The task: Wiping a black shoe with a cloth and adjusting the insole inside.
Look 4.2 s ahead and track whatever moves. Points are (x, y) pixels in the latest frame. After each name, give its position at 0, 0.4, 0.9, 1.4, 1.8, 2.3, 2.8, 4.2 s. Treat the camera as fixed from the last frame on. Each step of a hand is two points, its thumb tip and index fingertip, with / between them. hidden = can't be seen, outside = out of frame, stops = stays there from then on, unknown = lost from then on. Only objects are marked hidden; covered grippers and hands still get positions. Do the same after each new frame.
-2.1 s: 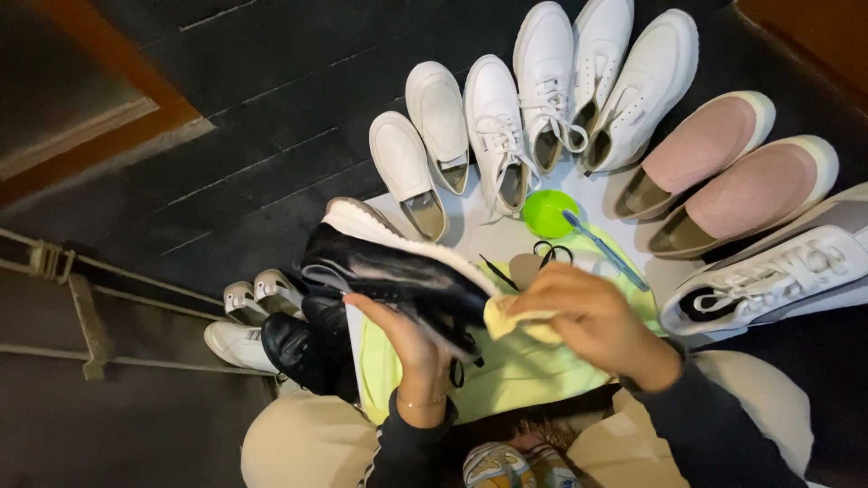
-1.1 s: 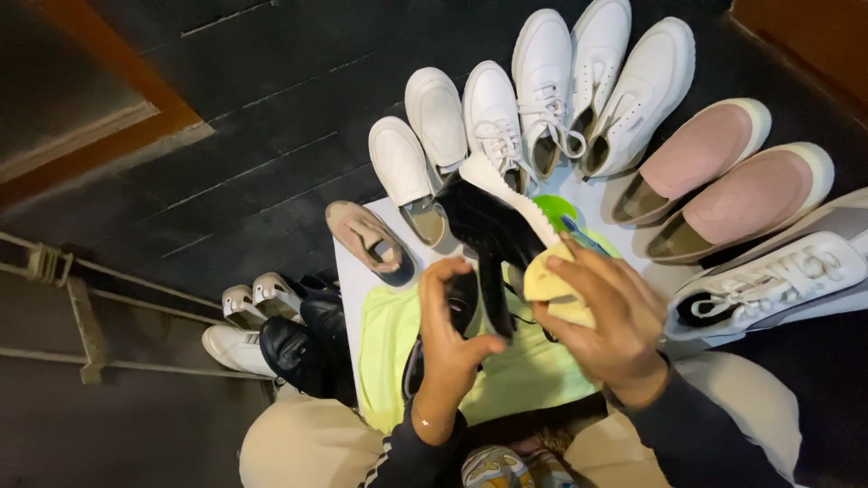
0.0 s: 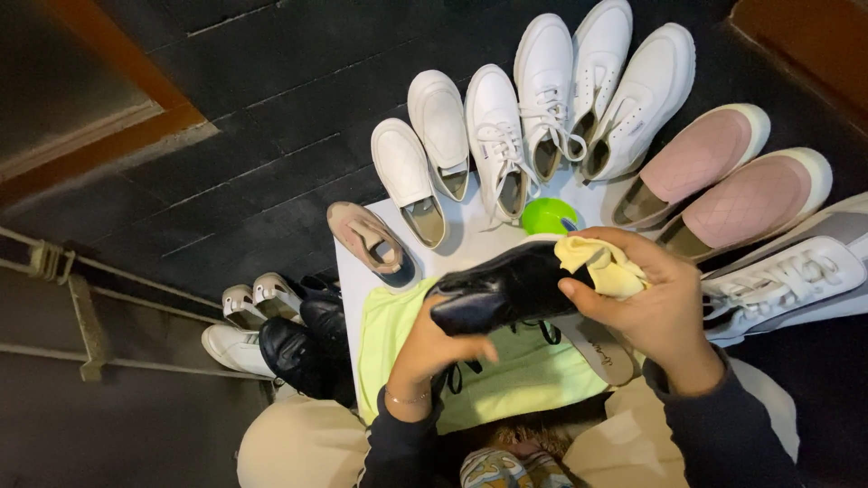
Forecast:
black shoe with white sole: (522, 282) (521, 285) (540, 278) (502, 263) (478, 263) (477, 285) (449, 273) (450, 290)
yellow wiping cloth: (601, 266) (599, 262) (600, 237) (484, 278) (475, 348) (501, 253) (515, 306) (550, 282)
left hand: (499, 344)/(494, 304) (500, 303)/(500, 300) (459, 296)/(519, 274) (394, 318)/(490, 267) (373, 304)/(473, 282) (392, 308)/(489, 259) (363, 299)/(444, 253) (366, 295)/(429, 256)
right hand: (564, 281)/(582, 238) (567, 282)/(581, 238) (584, 246)/(582, 218) (487, 301)/(469, 279) (493, 348)/(476, 343) (524, 282)/(488, 262) (526, 314)/(510, 297) (568, 276)/(562, 252)

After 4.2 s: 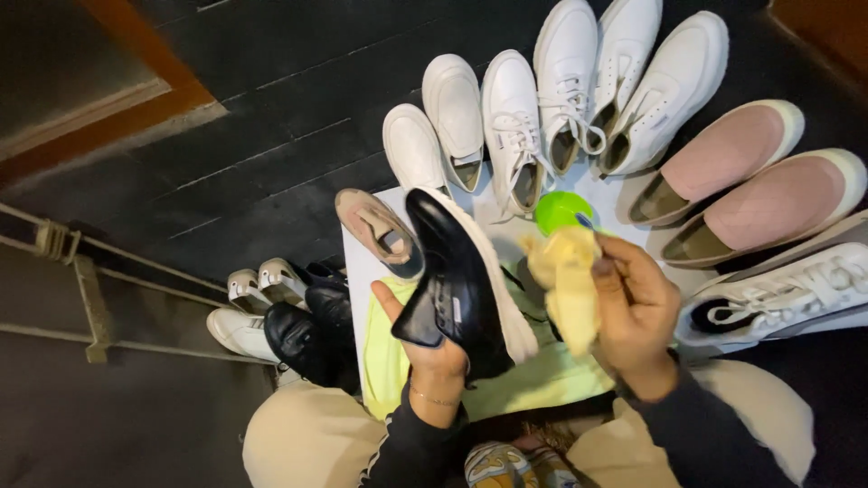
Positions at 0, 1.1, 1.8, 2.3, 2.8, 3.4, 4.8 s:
black shoe with white sole: (464, 285) (433, 279) (470, 274) (484, 267) (458, 265) (466, 265) (494, 261)
yellow wiping cloth: (570, 281) (461, 313) (533, 306) (618, 224) (514, 271) (520, 272) (564, 261)
left hand: (378, 287)/(444, 250) (359, 298)/(424, 252) (401, 281)/(451, 255) (504, 298)/(522, 309) (466, 303)/(491, 309) (446, 269)/(537, 269) (460, 295)/(505, 274)
right hand: (590, 276)/(584, 250) (481, 350)/(449, 328) (517, 279)/(519, 263) (637, 237)/(620, 261) (512, 354)/(486, 296) (551, 297)/(521, 285) (555, 281)/(547, 276)

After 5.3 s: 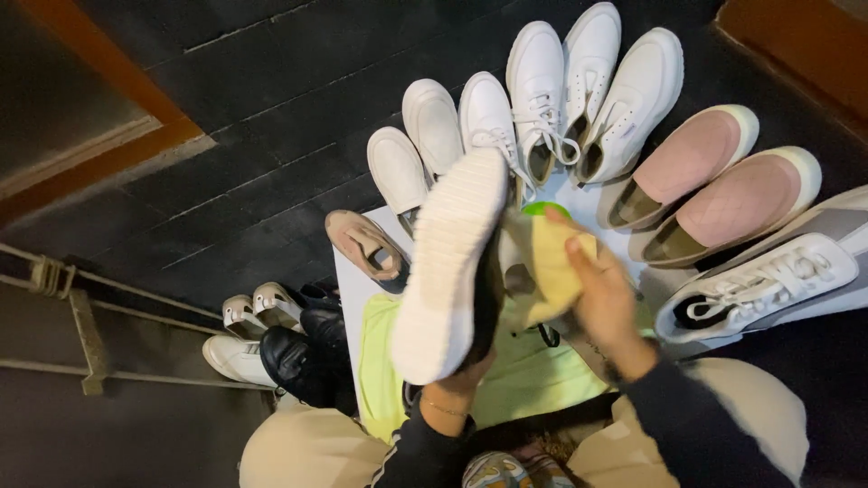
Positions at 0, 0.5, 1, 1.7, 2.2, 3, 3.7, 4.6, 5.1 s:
black shoe with white sole: (452, 264) (462, 263) (559, 297) (514, 321) (447, 287) (491, 298) (489, 308) (468, 297) (467, 296)
yellow wiping cloth: (553, 268) (539, 321) (549, 295) (563, 254) (534, 330) (574, 334) stops
blue toothbrush: (600, 258) (600, 258) (600, 258) (600, 258) (600, 258) (586, 221) (558, 236) (476, 276) (473, 275)
left hand: (509, 294)/(489, 277) (454, 264)/(483, 282) (518, 300)/(496, 296) (524, 334)/(498, 266) (465, 285)/(382, 262) (472, 278)/(430, 253) (422, 273)/(447, 251) (398, 271)/(429, 247) (400, 270)/(429, 248)
right hand: (559, 252)/(545, 223) (565, 261)/(550, 264) (618, 233)/(611, 202) (555, 241)/(527, 215) (528, 315)/(513, 278) (603, 243)/(602, 239) (572, 252)/(566, 245) (494, 305)/(484, 303) (490, 305)/(483, 304)

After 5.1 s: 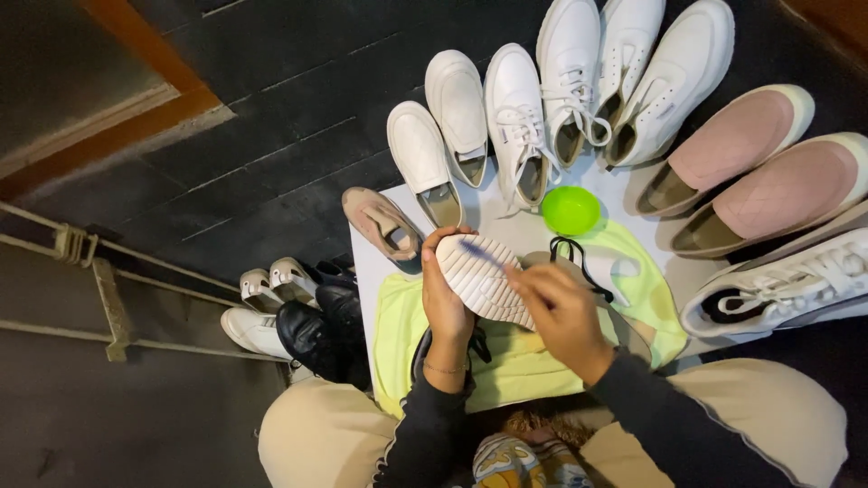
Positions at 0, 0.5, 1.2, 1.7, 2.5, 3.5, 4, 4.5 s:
black shoe with white sole: (488, 282) (492, 279) (491, 281) (485, 277) (426, 276) (442, 278) stops
blue toothbrush: (496, 262) (487, 304) (502, 293) (498, 302) (518, 272) (546, 242) (538, 250) (481, 297)
left hand: (420, 253)/(450, 231) (414, 252)/(443, 231) (423, 248)/(433, 234) (405, 259)/(419, 247) (316, 327)/(324, 298) (324, 313)/(336, 286) (329, 308)/(339, 284) (342, 311)/(349, 287)
right hand: (512, 293)/(505, 292) (505, 313)/(502, 315) (515, 312)/(511, 312) (524, 326)/(516, 324) (541, 305)/(530, 305) (564, 272)/(551, 272) (547, 285)/(536, 286) (511, 324)/(498, 312)

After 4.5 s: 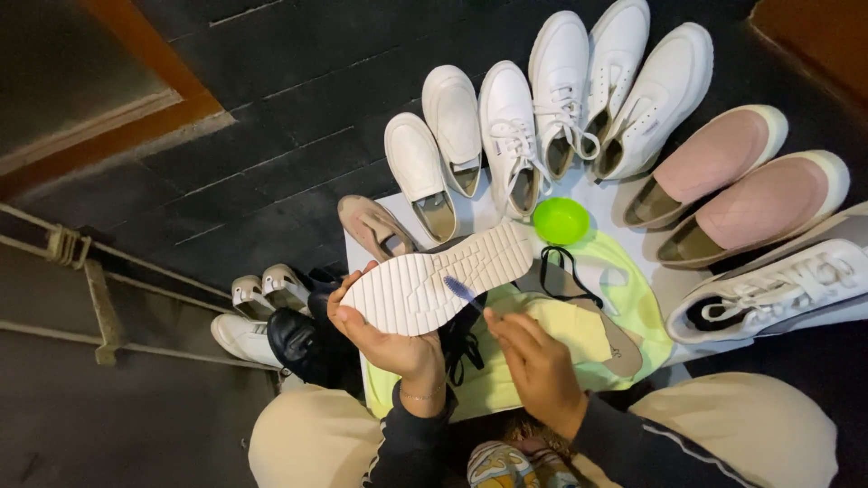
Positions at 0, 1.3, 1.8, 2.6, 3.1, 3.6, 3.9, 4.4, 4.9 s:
black shoe with white sole: (437, 281) (463, 289) (466, 293) (480, 300) (493, 306) (500, 303) (502, 306) (511, 305) (493, 306)
yellow wiping cloth: (570, 329) (570, 329) (570, 329) (570, 329) (570, 329) (570, 329) (556, 309) (596, 301) (536, 285)
blue toothbrush: (477, 304) (487, 285) (484, 295) (495, 289) (613, 224) (610, 231) (626, 244) stops
left hand: (341, 316)/(349, 292) (376, 307)/(383, 285) (380, 290)/(390, 270) (414, 275)/(423, 264) (438, 267)/(441, 258) (461, 270)/(460, 259) (483, 267)/(477, 257) (510, 287)/(496, 263) (479, 310)/(494, 266)
right hand: (506, 331)/(493, 319) (504, 326)/(495, 319) (508, 333)/(496, 320) (510, 323)/(502, 316) (619, 237)/(616, 223) (607, 244)/(612, 228) (551, 319)/(553, 294) (585, 285)/(579, 283) (497, 350)/(476, 315)

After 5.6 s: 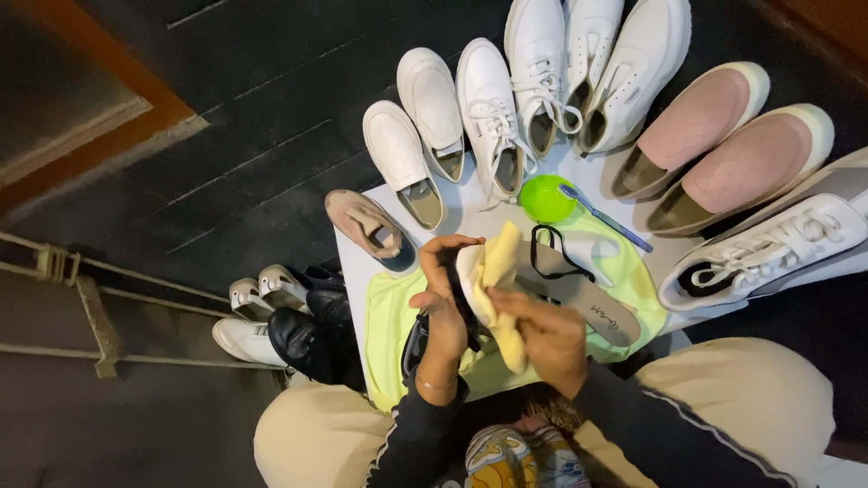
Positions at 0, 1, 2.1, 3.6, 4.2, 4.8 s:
black shoe with white sole: (473, 291) (511, 297) (497, 303) (487, 307) (490, 310) (491, 315)
yellow wiping cloth: (502, 287) (514, 247) (522, 260) (498, 276) stops
left hand: (413, 314)/(461, 243) (502, 311)/(455, 226) (463, 257)/(485, 247) (457, 259)/(479, 253) (461, 256)/(484, 253) (483, 244)/(515, 234)
right hand: (506, 314)/(496, 303) (566, 204)/(536, 226) (542, 245)/(526, 243) (509, 272)/(497, 267) (523, 272)/(497, 265) (507, 296)/(484, 286)

